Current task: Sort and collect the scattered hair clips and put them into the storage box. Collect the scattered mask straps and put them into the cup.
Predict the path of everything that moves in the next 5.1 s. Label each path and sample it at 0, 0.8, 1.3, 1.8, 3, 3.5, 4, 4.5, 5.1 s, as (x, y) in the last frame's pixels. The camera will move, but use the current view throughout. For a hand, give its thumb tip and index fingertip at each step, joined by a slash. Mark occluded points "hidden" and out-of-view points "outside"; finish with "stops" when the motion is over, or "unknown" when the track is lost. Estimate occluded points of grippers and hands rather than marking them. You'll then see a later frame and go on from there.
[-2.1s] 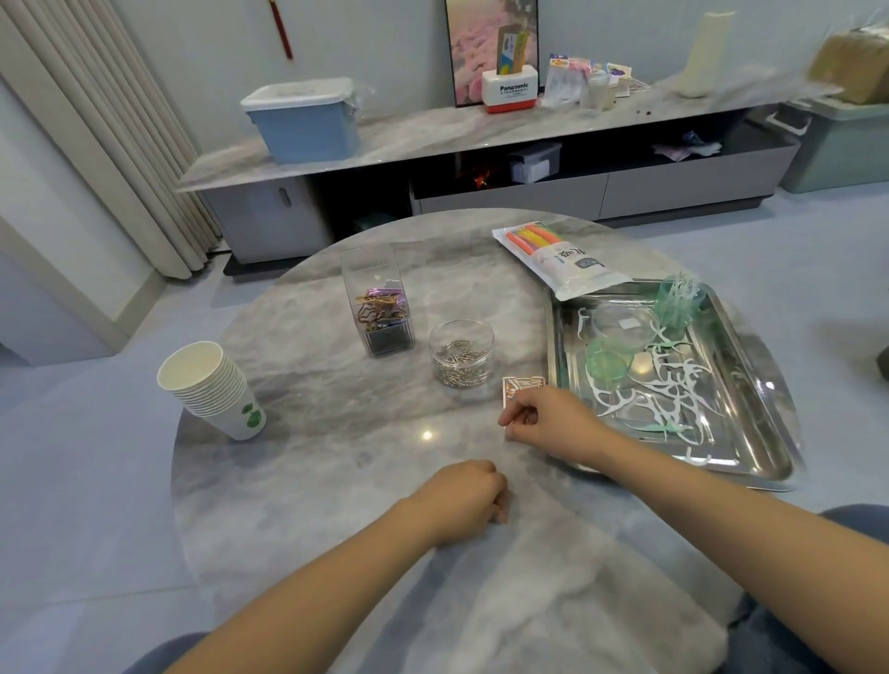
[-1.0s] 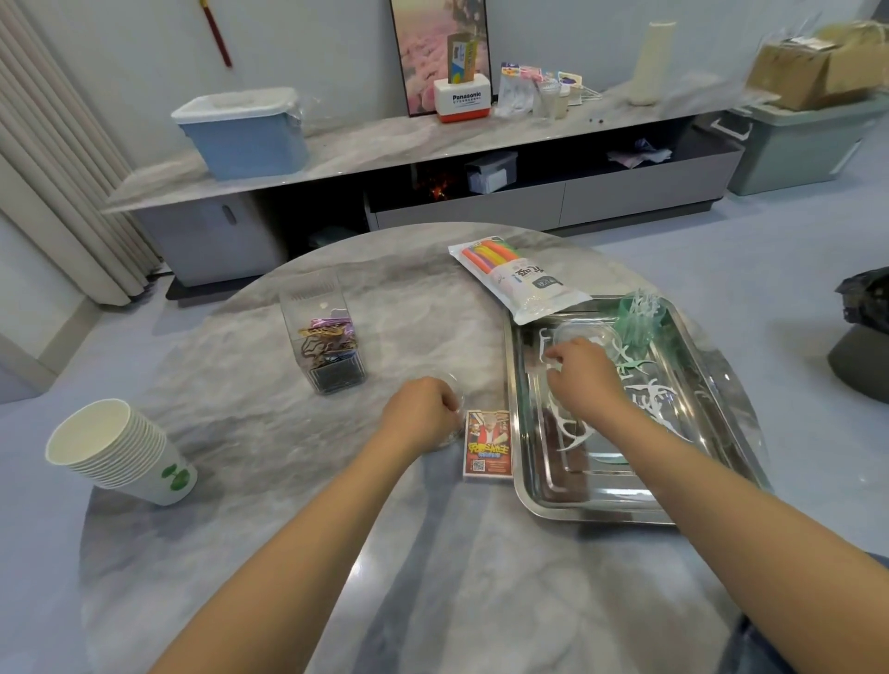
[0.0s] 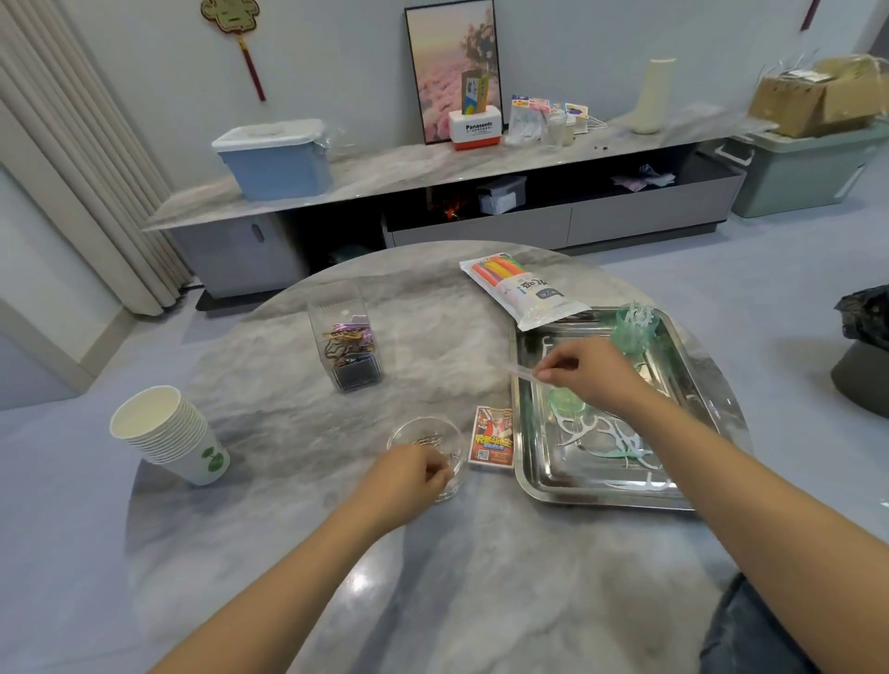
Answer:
clear round jar of metal clips: (428, 456) (428, 466) (439, 472) (436, 453) (431, 427) (415, 423) stops
clear round lid: (531, 374) (424, 451) (434, 458) (427, 423) (428, 415) (413, 410) stops
steel tray: (621, 407) (621, 407) (621, 407) (621, 407) (621, 407) (621, 407) (600, 435) (578, 496) (573, 500)
left hand: (445, 463)/(429, 484) (453, 489)/(412, 397) (463, 492)/(426, 411) (439, 425)/(411, 384) (462, 433)/(426, 370) (509, 387)/(502, 360) (500, 434)/(508, 388) (463, 490)/(478, 434) (484, 441)/(490, 440)
right hand: (540, 370)/(536, 370) (456, 445)/(452, 440) (449, 464)/(450, 442) (452, 411)/(430, 397) (495, 414)/(495, 402) (568, 416)/(566, 394) (582, 430)/(565, 397) (549, 489)/(534, 467) (583, 511)/(560, 472)

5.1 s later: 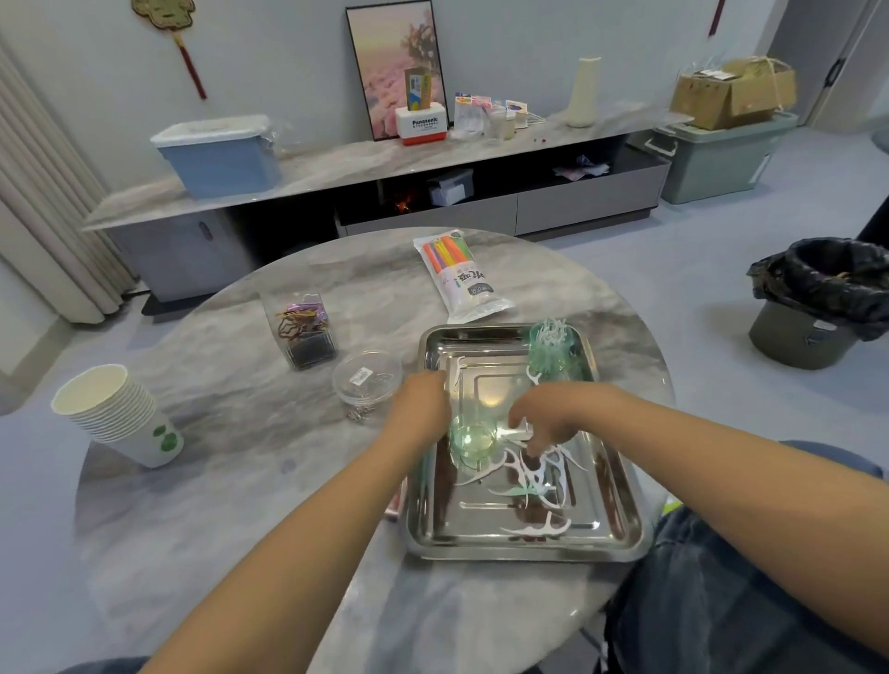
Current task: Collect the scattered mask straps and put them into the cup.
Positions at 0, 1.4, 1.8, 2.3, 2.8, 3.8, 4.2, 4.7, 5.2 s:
green floss pick container: (550, 349) (550, 349) (550, 349) (550, 349) (550, 349) (542, 345) (437, 394) (424, 433) (426, 429)
small bunch of green and white floss picks: hidden (492, 368) (477, 370) (474, 366) (486, 367) (556, 301) (460, 330) (438, 384) (439, 396)
left hand: (435, 395)/(442, 395) (498, 375)/(499, 373) (480, 364)/(483, 370) (470, 367)/(477, 368) (488, 372)/(493, 368) (566, 354)/(537, 319) (461, 416)/(447, 351) (435, 458)/(430, 383) (442, 457)/(433, 385)
right hand: (525, 444)/(506, 415) (501, 378)/(506, 381) (518, 391)/(529, 395) (492, 366)/(495, 374) (486, 372)/(486, 374) (567, 283)/(564, 283) (470, 321)/(463, 315) (441, 359)/(445, 368) (446, 369)/(456, 377)

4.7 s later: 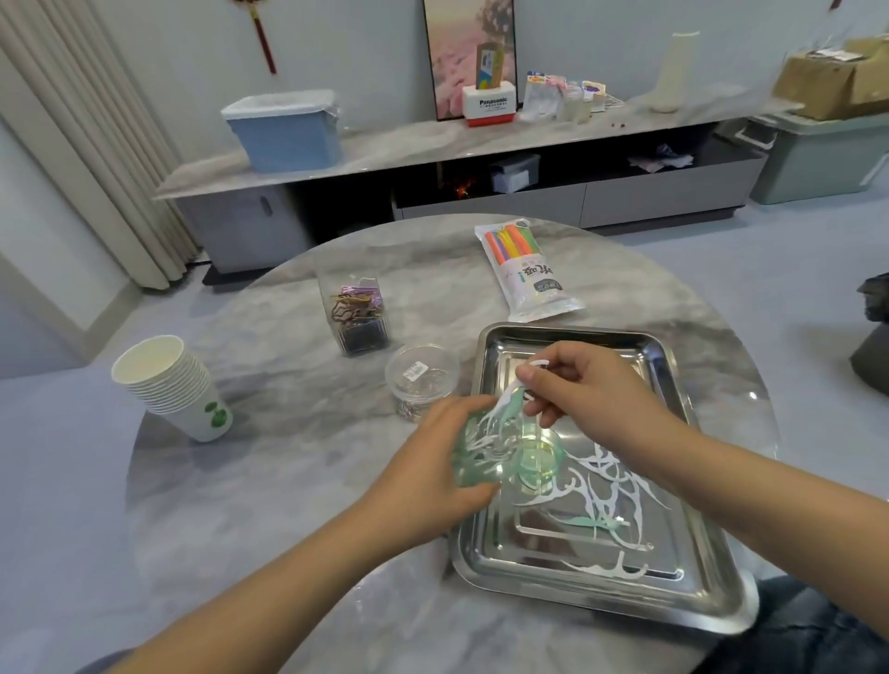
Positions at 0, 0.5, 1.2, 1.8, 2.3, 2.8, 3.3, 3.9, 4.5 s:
green floss pick container: (488, 447) (491, 443) (489, 447) (475, 440) (470, 442) (480, 445) (481, 443) (478, 438) (460, 431)
green translucent cap: (536, 461) (536, 461) (536, 461) (536, 461) (536, 461) (536, 461) (536, 461) (536, 461) (522, 415)
small bunch of green and white floss picks: (513, 396) (510, 409) (494, 425) hidden hidden hidden hidden hidden hidden
left hand: (499, 478)/(500, 392) (507, 479)/(505, 396) (513, 485)/(505, 401) (505, 471)/(489, 399) (506, 467)/(488, 403) (506, 479)/(498, 413) (508, 479)/(495, 409) (500, 475)/(488, 406) (477, 457)/(461, 400)
right hand: (517, 368)/(522, 379) (521, 380)/(531, 389) (488, 411)/(491, 409) (490, 412)/(457, 386) (490, 431)/(454, 396) (479, 435)/(471, 427) (513, 377)/(504, 371) (503, 393)/(479, 385) (514, 443)/(509, 378)

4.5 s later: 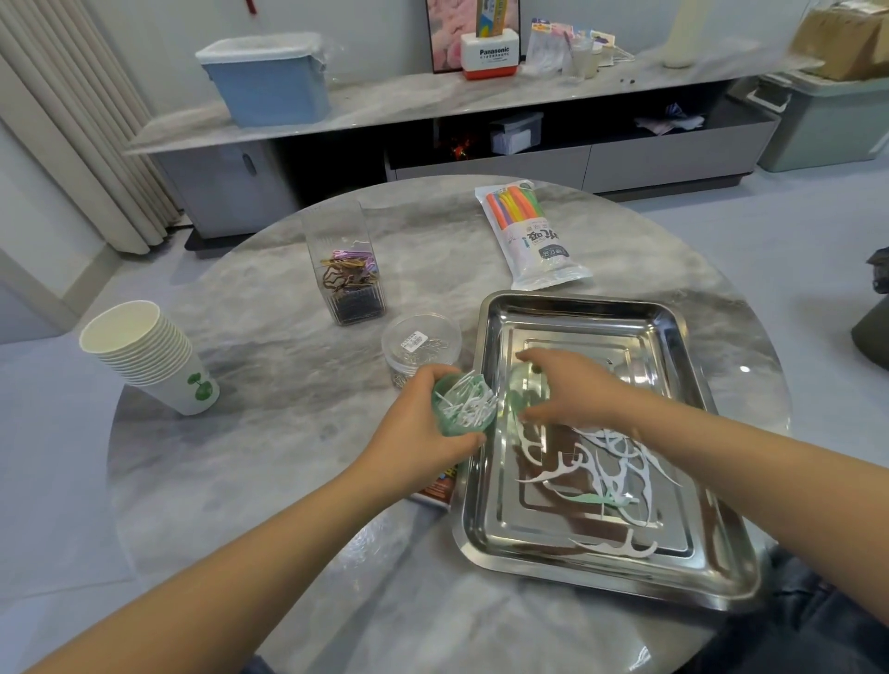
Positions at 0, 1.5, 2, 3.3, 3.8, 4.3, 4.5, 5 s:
green floss pick container: (464, 404) (484, 416) (490, 424) (496, 430) (505, 445) stops
left hand: (481, 432)/(464, 372) (502, 449)/(495, 374) (512, 456)/(508, 380) (515, 465)/(503, 389) (525, 480)/(524, 400) stops
right hand: (518, 416)/(513, 349) (520, 369)/(524, 368) (502, 400)/(489, 395) (545, 367)/(548, 365) (514, 415)/(505, 386) (577, 456)/(570, 437) (593, 497)/(592, 480) (602, 439)/(600, 444)

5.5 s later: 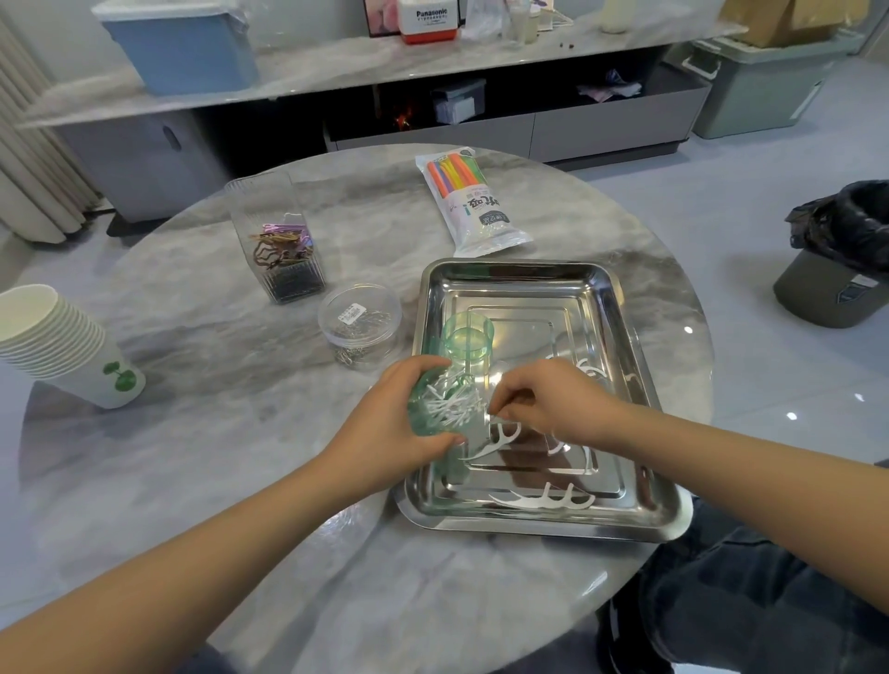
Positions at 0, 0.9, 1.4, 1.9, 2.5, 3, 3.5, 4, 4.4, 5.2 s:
green floss pick: hidden (489, 456) (483, 448) (488, 453) (532, 491) (539, 489) (527, 393) (463, 347) (456, 371) hidden
right hand: (501, 408)/(490, 412) (508, 446)/(505, 434) (498, 445)/(489, 427) (513, 448)/(510, 442) (552, 493)/(542, 479) (552, 497)/(540, 472) (540, 410)/(540, 399) (470, 344)/(453, 340) (472, 343)/(442, 345) (470, 376)/(433, 357)

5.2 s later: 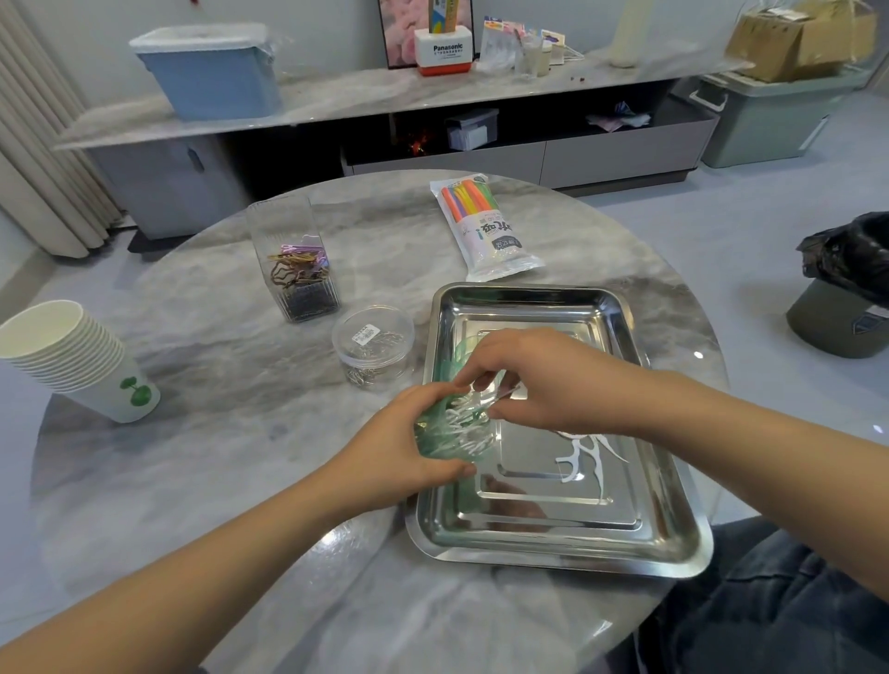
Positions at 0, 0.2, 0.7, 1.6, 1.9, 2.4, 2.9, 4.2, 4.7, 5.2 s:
green floss pick container: (453, 427) (453, 424) (444, 403) (451, 415) (438, 400) (451, 401) (456, 409) stops
left hand: (484, 473)/(475, 384) (484, 471)/(475, 383) (469, 443)/(458, 368) (480, 452)/(470, 379) (475, 439)/(455, 364) (478, 448)/(458, 368) (485, 457)/(467, 376) (474, 455)/(459, 375) (471, 451)/(459, 374) (477, 458)/(462, 375)
right hand: (484, 401)/(448, 381) (475, 400)/(441, 374) (488, 377)/(475, 353) (466, 392)/(457, 387) (460, 383)/(425, 340) (529, 357)/(501, 330) (586, 449)/(556, 376) (497, 443)/(477, 438) (505, 448)/(492, 439) (535, 389)/(526, 383)

